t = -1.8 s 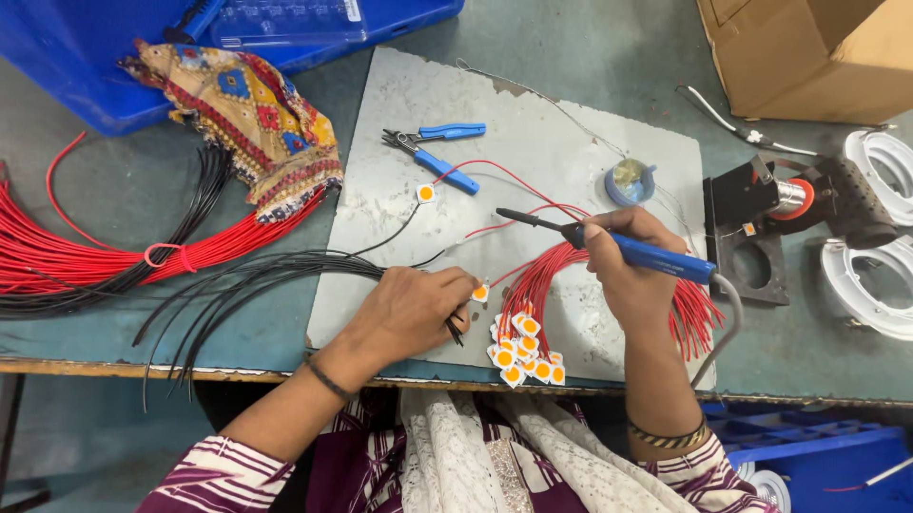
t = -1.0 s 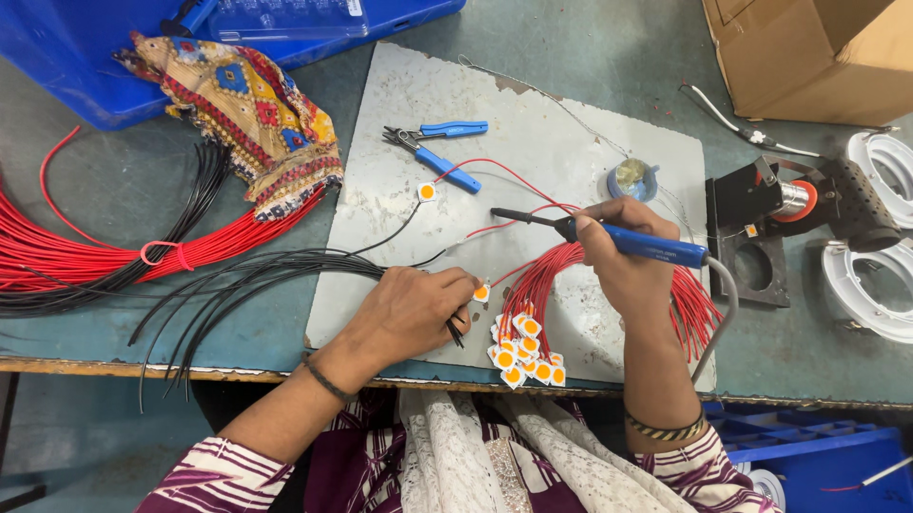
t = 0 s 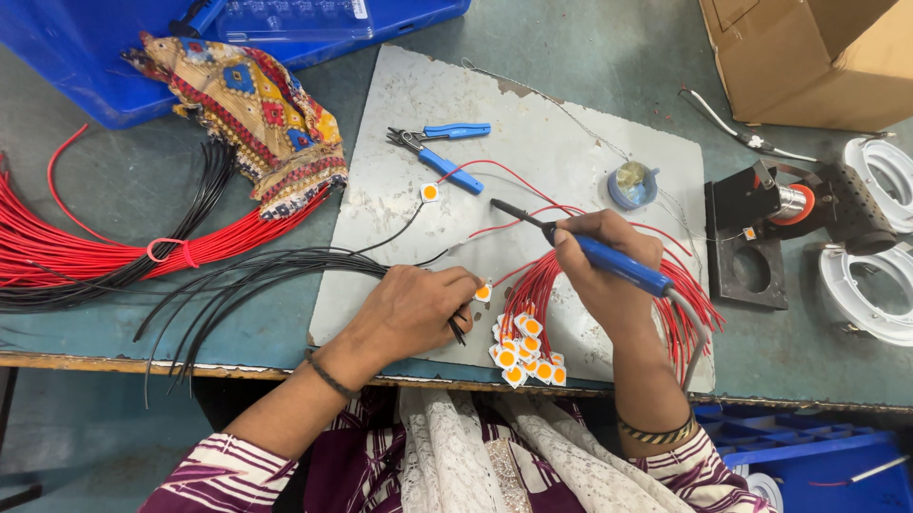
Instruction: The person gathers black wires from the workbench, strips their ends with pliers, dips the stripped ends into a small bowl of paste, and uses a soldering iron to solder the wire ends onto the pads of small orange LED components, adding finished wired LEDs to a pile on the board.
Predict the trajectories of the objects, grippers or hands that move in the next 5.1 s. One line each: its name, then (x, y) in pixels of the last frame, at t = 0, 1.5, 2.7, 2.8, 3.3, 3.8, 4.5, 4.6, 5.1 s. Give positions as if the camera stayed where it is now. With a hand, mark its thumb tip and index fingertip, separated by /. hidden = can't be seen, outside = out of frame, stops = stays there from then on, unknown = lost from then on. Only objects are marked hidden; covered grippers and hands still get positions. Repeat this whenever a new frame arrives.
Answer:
blue soldering iron: (582, 247) (612, 345) (616, 345) (632, 341) (602, 241) (596, 243) (600, 220) (615, 223) (596, 230)
right hand: (567, 232)/(571, 227) (601, 336)/(603, 327) (599, 337)/(606, 328) (615, 329)/(620, 323) (596, 229)/(593, 225) (585, 232)/(582, 227) (591, 210)/(585, 207) (615, 212)/(606, 211) (596, 216)/(586, 219)

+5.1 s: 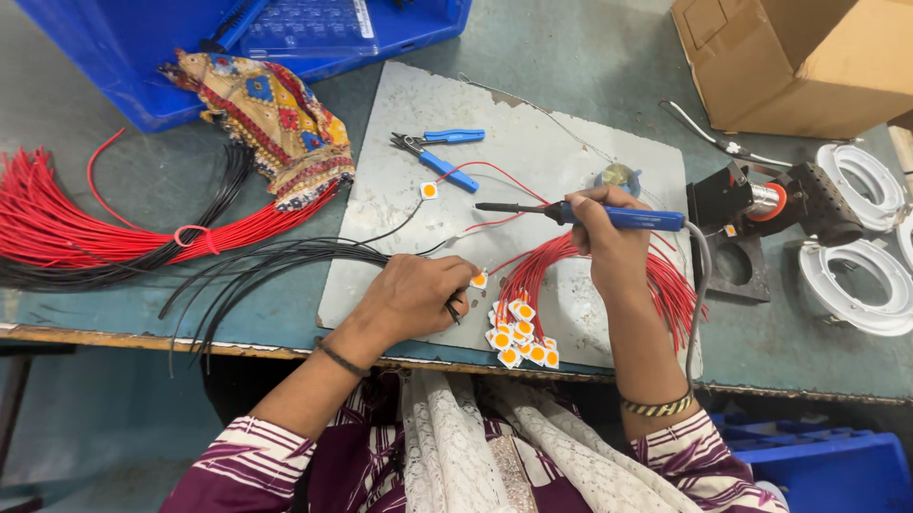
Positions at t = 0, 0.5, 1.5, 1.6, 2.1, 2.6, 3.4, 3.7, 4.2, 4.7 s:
blue soldering iron: (582, 214) (579, 209) (729, 375) (741, 398) (745, 413) (752, 407) (763, 353) (744, 347) (730, 357) (627, 316)
bunch of black wires: (307, 251) (308, 250) (294, 256) (312, 258) (336, 262) (337, 259) (341, 257) (331, 256) (316, 276) (308, 275)
orange LED chip with lead: (478, 279) (478, 278) (472, 268) (474, 257) (481, 247) stops
left hand: (462, 294)/(474, 274) (461, 294)/(472, 272) (442, 285)/(447, 269) (436, 289)/(443, 270) (449, 271)/(452, 259) (450, 272)/(452, 260) (453, 273)/(455, 260) (438, 252)/(441, 232) (450, 300)/(446, 288) (462, 319)/(460, 311)
right hand: (581, 201)/(573, 205) (572, 194)/(566, 197) (754, 369)/(741, 365) (760, 391)/(747, 386) (735, 398)/(731, 389) (734, 394)/(737, 385) (754, 338)/(743, 337) (753, 328)/(738, 332) (754, 345)/(736, 347) (657, 344)/(637, 310)

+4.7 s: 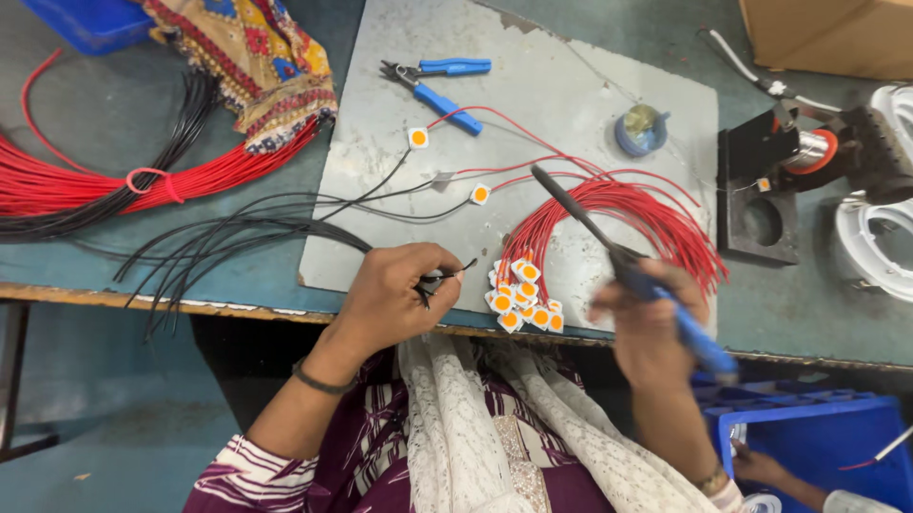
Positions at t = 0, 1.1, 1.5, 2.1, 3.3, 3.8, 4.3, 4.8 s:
blue soldering iron: (635, 278) (487, 224) (498, 231) (564, 237) (607, 294) (633, 284) (618, 285) (567, 256)
bunch of black wires: (285, 228) (261, 214) (269, 221) (277, 230) (281, 237) (282, 238) (282, 237) (262, 233)
orange LED chip with lead: hidden (463, 265) (466, 266) (468, 266) (466, 267) (465, 269) (467, 269) (451, 224)
left hand: (456, 277)/(453, 269) (438, 291)/(431, 283) (446, 286)/(442, 279) (459, 294)/(446, 289) (453, 292)/(449, 280) (450, 293)/(452, 277) (452, 292)/(453, 276) (426, 260)/(419, 237)
right hand: (664, 309)/(645, 272) (472, 271)/(475, 241) (476, 268)/(482, 237) (556, 267)/(564, 228) (573, 284)/(574, 278) (597, 274)/(596, 272) (592, 279)/(589, 273) (550, 297)/(549, 265)

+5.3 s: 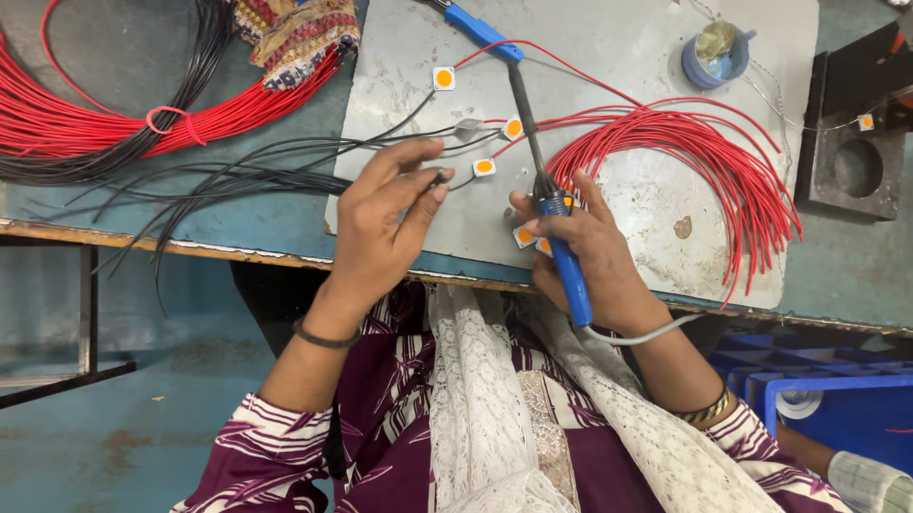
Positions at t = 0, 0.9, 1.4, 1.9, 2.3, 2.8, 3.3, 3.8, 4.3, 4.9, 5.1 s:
blue soldering iron: (551, 204) (545, 180) (545, 183) (642, 214) (705, 273) (669, 265) (670, 268) (676, 283) (656, 282) (690, 302) (721, 299)
bunch of black wires: (285, 180) (306, 198) (312, 196) (314, 198) stops
left hand: (440, 191)/(444, 172) (479, 243)/(480, 228) (484, 251)/(479, 242) (489, 258)/(493, 231) (488, 252)/(496, 228) (490, 252)/(491, 235) (492, 256)/(491, 235) (496, 258)/(493, 235) (495, 257)/(493, 239) (493, 254)/(490, 239) (492, 246)/(489, 237)
right hand: (540, 258)/(537, 233) (516, 234)/(531, 203) (516, 243)/(530, 208) (628, 258)/(653, 212) (710, 257)/(703, 255) (637, 237)/(642, 248) (631, 243)/(633, 247) (635, 257)/(640, 256) (612, 255)/(617, 255) (648, 274)/(652, 273) (688, 270)/(690, 266)

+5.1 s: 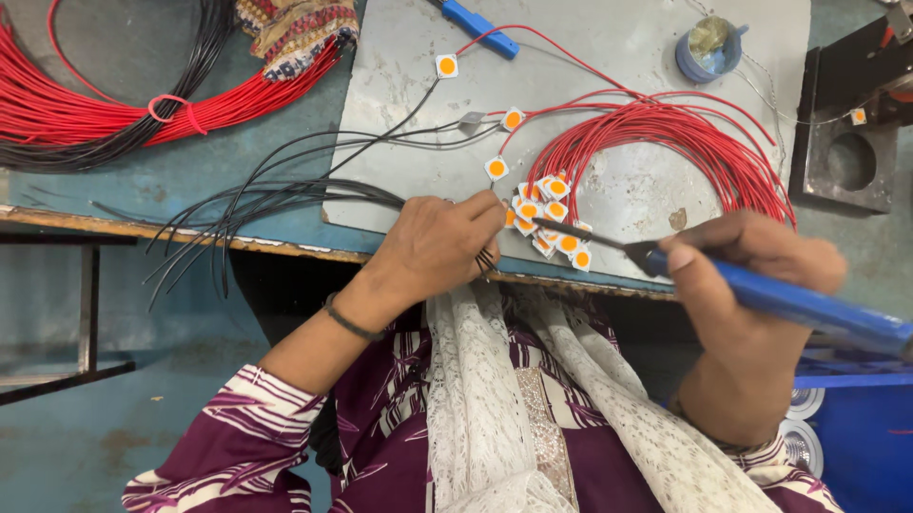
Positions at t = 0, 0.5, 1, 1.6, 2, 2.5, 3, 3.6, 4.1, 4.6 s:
blue soldering iron: (713, 276) (711, 277) (689, 253) (546, 178) (524, 171) (498, 171) (498, 178) (506, 178) (615, 209) (631, 255)
bunch of black wires: (314, 191) (312, 205) (310, 204) (265, 195) (232, 200) (243, 182) (259, 183) (264, 180) stops
orange LED chip with lead: (509, 217) (507, 244) (506, 238) (481, 211) (463, 177) stops
orange LED chip with lead: hidden hidden hidden (517, 216) (502, 221) (478, 223) stops
left hand: (489, 235)/(486, 226) (488, 241)/(489, 233) (483, 228)/(481, 223) (444, 172)/(440, 160) (392, 130)/(390, 119) (426, 202)/(430, 190) (440, 232)/(439, 224) (446, 241)/(443, 232) (445, 240)/(448, 225) (443, 241)/(445, 232)
right hand: (680, 248)/(682, 246) (725, 288)/(714, 233) (671, 289)/(690, 235) (511, 243)/(532, 198) (490, 241)/(512, 189) (468, 249)/(481, 188) (477, 234)/(485, 196) (481, 233)/(493, 194) (604, 245)/(636, 198) (614, 240)/(617, 235)

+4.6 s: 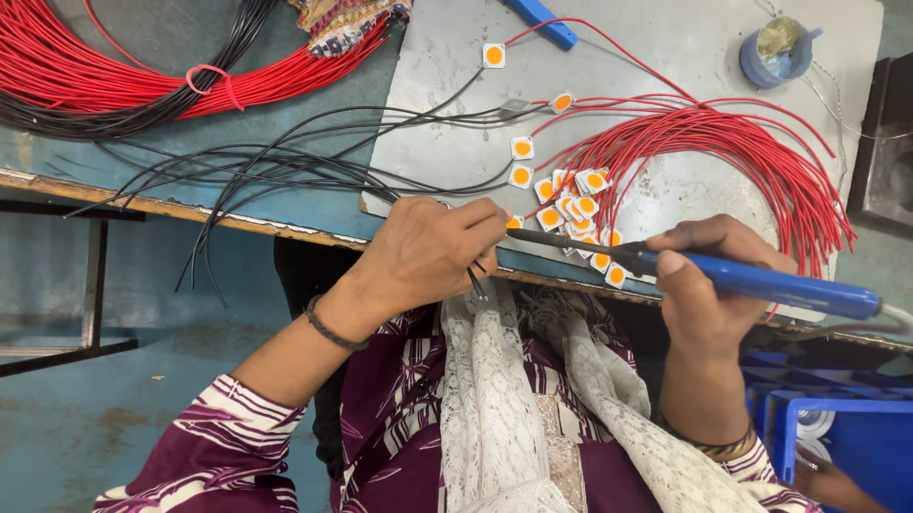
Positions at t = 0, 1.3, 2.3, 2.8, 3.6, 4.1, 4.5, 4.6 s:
blue soldering iron: (688, 269) (681, 283) (667, 213) (581, 179) (580, 152) (575, 161) stops
orange LED chip with lead: (514, 222) (517, 224) (513, 227) (520, 176) (528, 179) stops
orange LED chip with lead: hidden hidden hidden (545, 218) (518, 232) stops
left hand: (484, 243)/(487, 233) (492, 250)/(488, 236) (487, 245)/(483, 236) (478, 200)/(471, 182) (489, 252)/(492, 238) (500, 247)/(494, 244) stops
right hand: (672, 253)/(671, 247) (636, 267)/(642, 256) (652, 240)/(659, 198) (547, 221)/(560, 202) (534, 234)/(568, 170) (528, 239)/(560, 177) stops

